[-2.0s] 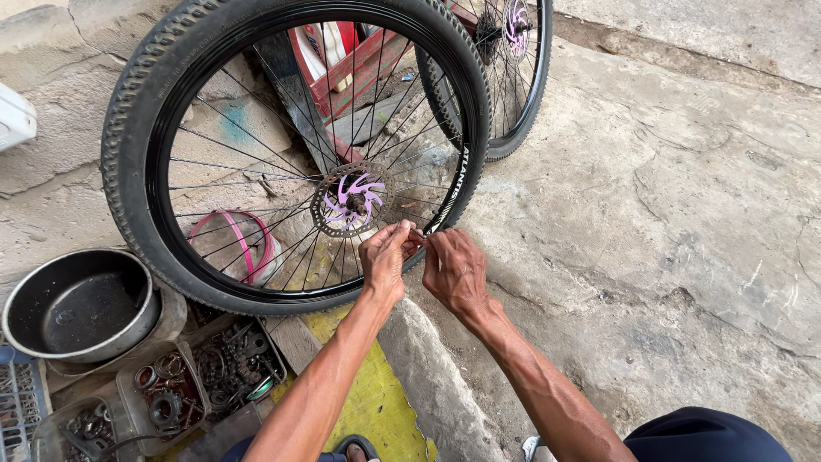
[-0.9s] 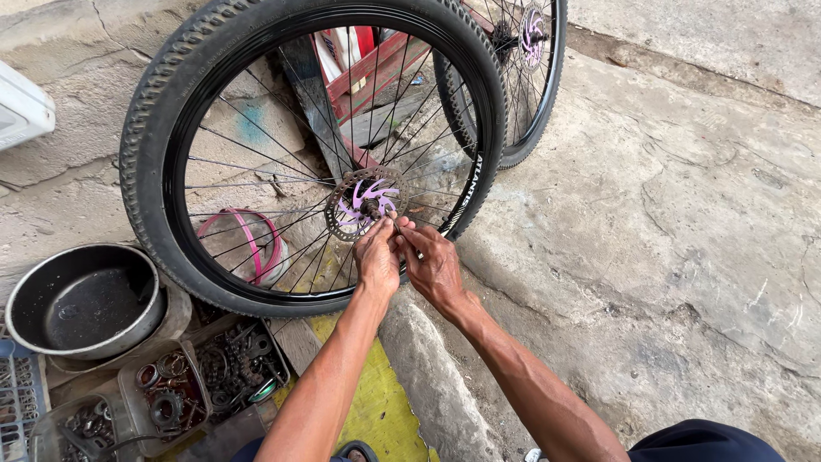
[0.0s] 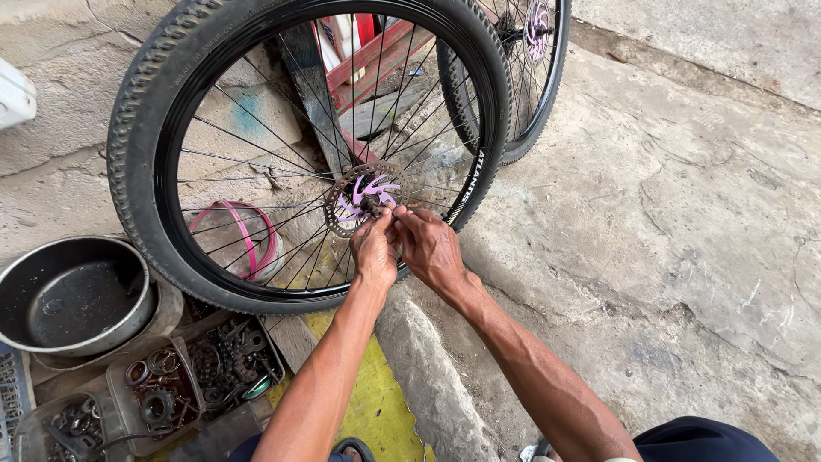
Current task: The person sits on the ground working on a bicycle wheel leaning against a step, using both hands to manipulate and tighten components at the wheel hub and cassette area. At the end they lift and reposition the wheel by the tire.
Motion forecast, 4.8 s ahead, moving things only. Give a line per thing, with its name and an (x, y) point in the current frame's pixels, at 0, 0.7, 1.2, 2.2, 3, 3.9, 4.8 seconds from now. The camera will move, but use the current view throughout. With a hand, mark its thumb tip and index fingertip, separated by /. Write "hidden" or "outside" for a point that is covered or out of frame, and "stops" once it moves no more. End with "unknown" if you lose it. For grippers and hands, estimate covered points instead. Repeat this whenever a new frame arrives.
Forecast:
small metal hex key: (394, 218) (389, 226) (386, 226) (371, 226) (324, 229) (331, 232) (332, 231)
left hand: (385, 212)/(391, 207) (382, 212)/(390, 216) (379, 212)/(385, 213) (370, 220)/(372, 213) (332, 224)/(332, 225) (331, 223)/(334, 219) (336, 221)/(341, 217)
right hand: (402, 228)/(399, 218) (394, 218)/(386, 231) (385, 237)/(387, 219) (379, 226)/(383, 233) (327, 242)/(330, 246) (332, 236)/(341, 245) (324, 245)/(333, 230)

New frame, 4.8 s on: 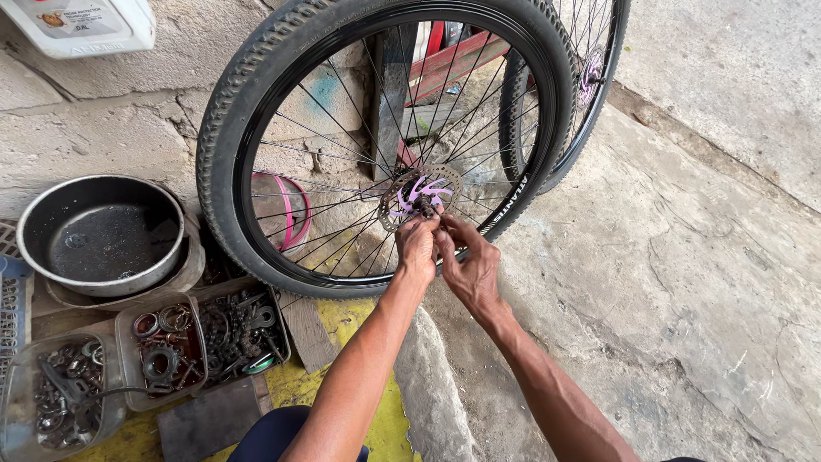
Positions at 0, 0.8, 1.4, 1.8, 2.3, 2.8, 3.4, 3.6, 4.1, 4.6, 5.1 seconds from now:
small metal hex key: (440, 222) (443, 223) (443, 228) (445, 227) (450, 230) (453, 232) (453, 231) (458, 232) (465, 236) (454, 235) (458, 232)
left hand: (436, 214)/(441, 211) (435, 219)/(442, 213) (437, 215)/(441, 211) (440, 219)/(444, 219) (443, 222)/(450, 220) (448, 223)/(451, 221) stops
right hand: (443, 233)/(451, 221) (453, 234)/(446, 234) (450, 233)/(452, 236) (457, 231)/(447, 240) (461, 235)/(451, 241) (461, 237)/(461, 256) (464, 229)/(456, 244) (458, 229)/(462, 241) (464, 234)/(475, 239) (460, 230)/(455, 238) (470, 229)/(462, 240)

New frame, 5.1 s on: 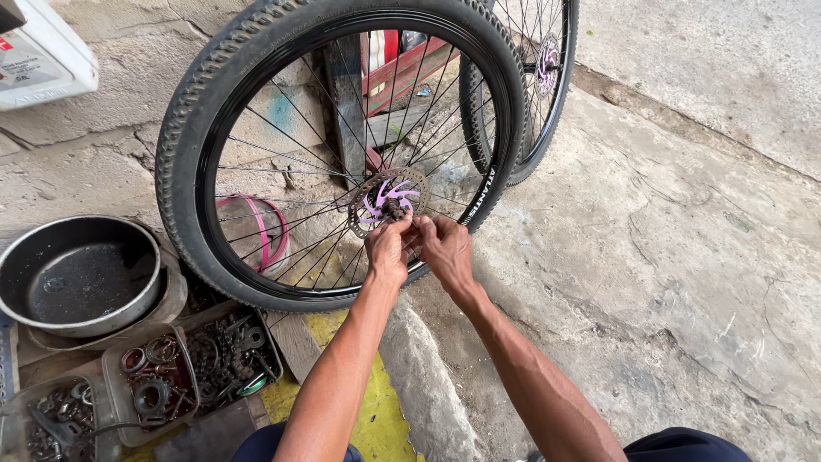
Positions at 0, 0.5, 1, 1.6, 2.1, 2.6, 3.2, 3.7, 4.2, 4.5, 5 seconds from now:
small metal hex key: (416, 225) (426, 234) (424, 232) (421, 235) (419, 232) (429, 234) (424, 233) (428, 231) (432, 233) (425, 232) (425, 232)
right hand: (424, 219)/(419, 232) (419, 233)/(431, 234) (420, 236)/(427, 241) (408, 239)/(423, 233) (429, 227)/(414, 241) (421, 236)/(436, 238) (420, 234)/(430, 233) (423, 226)/(430, 232) (429, 233)/(442, 230) (426, 233)/(419, 244) (418, 240)/(428, 235)

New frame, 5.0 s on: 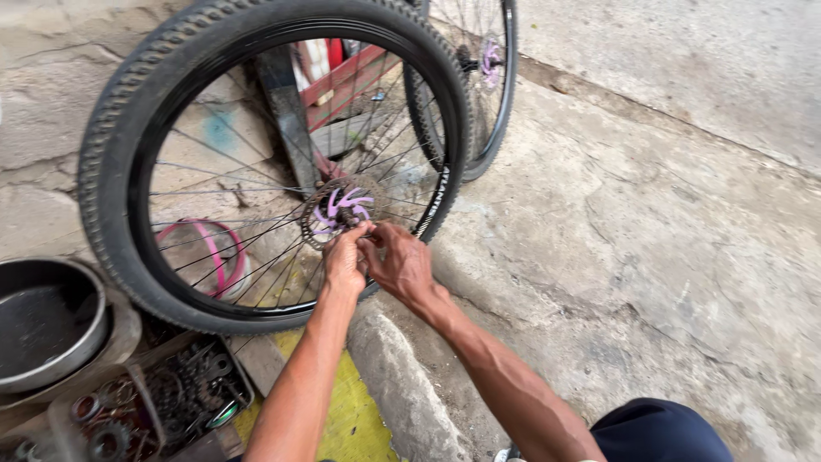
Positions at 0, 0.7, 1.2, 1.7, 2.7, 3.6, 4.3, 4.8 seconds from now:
small metal hex key: (372, 232) (389, 240) (387, 237) (381, 228) (375, 236) (369, 220) stops
left hand: (367, 223)/(368, 225) (369, 229)/(373, 226) (375, 226)/(379, 223) (372, 227)/(371, 220) (369, 223)/(368, 220) (350, 203)/(357, 210) stops
right hand: (362, 241)/(373, 234) (393, 238)/(407, 237) (383, 223)/(376, 236) (388, 230)/(399, 240) (377, 230)/(377, 248) (376, 218)/(378, 232) (371, 208)/(363, 225) (371, 214)/(368, 238)

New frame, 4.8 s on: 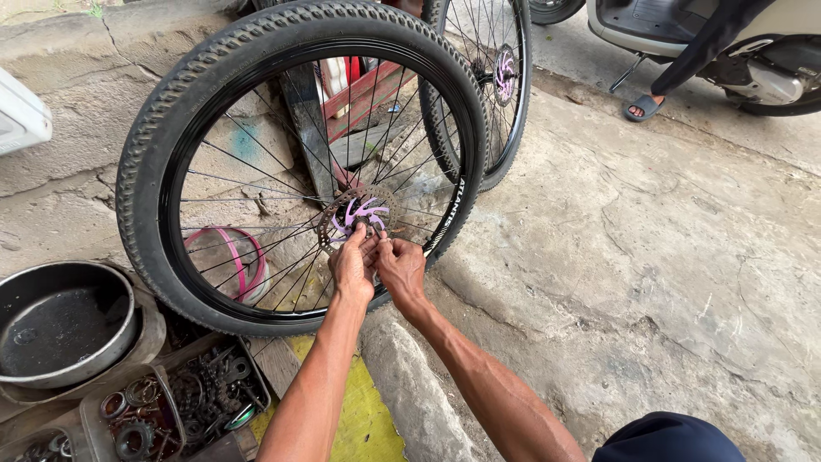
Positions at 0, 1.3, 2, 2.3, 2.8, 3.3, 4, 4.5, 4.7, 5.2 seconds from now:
small metal hex key: (377, 240) (352, 259) (357, 257) (359, 255) (368, 256) (361, 250) (372, 247) (367, 249) stops
left hand: (359, 225)/(369, 229) (345, 246)/(345, 241) (347, 244)/(353, 246) (350, 239)/(351, 241) (353, 239)/(353, 241) (350, 228)/(355, 235) (350, 231)/(355, 233) stops
right hand: (384, 235)/(381, 257) (352, 267)/(367, 273) (362, 254)/(353, 271) (359, 256)/(367, 261) (368, 260)/(385, 260) (362, 242)/(357, 252) (377, 238)/(367, 254) (369, 256)/(383, 262) (366, 252)/(373, 259) (367, 248)/(365, 261)

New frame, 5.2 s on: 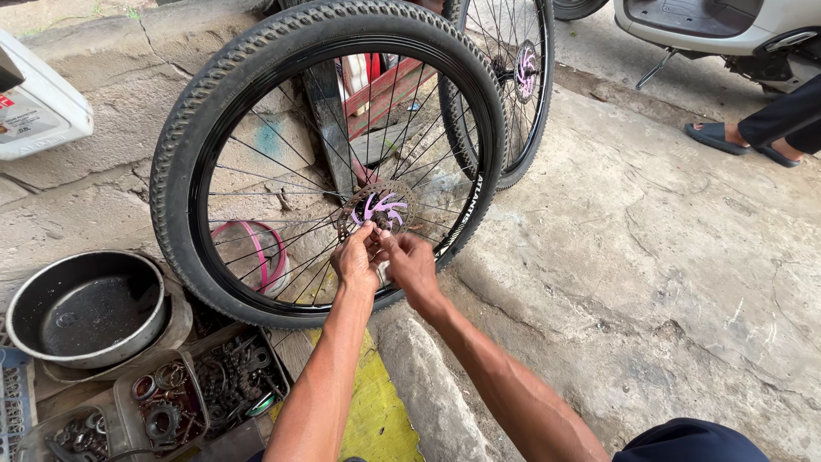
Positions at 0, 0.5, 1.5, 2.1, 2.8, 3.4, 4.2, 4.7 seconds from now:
right hand: (384, 235)/(382, 249) (381, 235)/(383, 257) (372, 234)/(373, 250) (368, 251)/(383, 240) (370, 233)/(382, 242) (381, 212)/(381, 229) (378, 233)/(387, 251) (389, 230)/(399, 248)

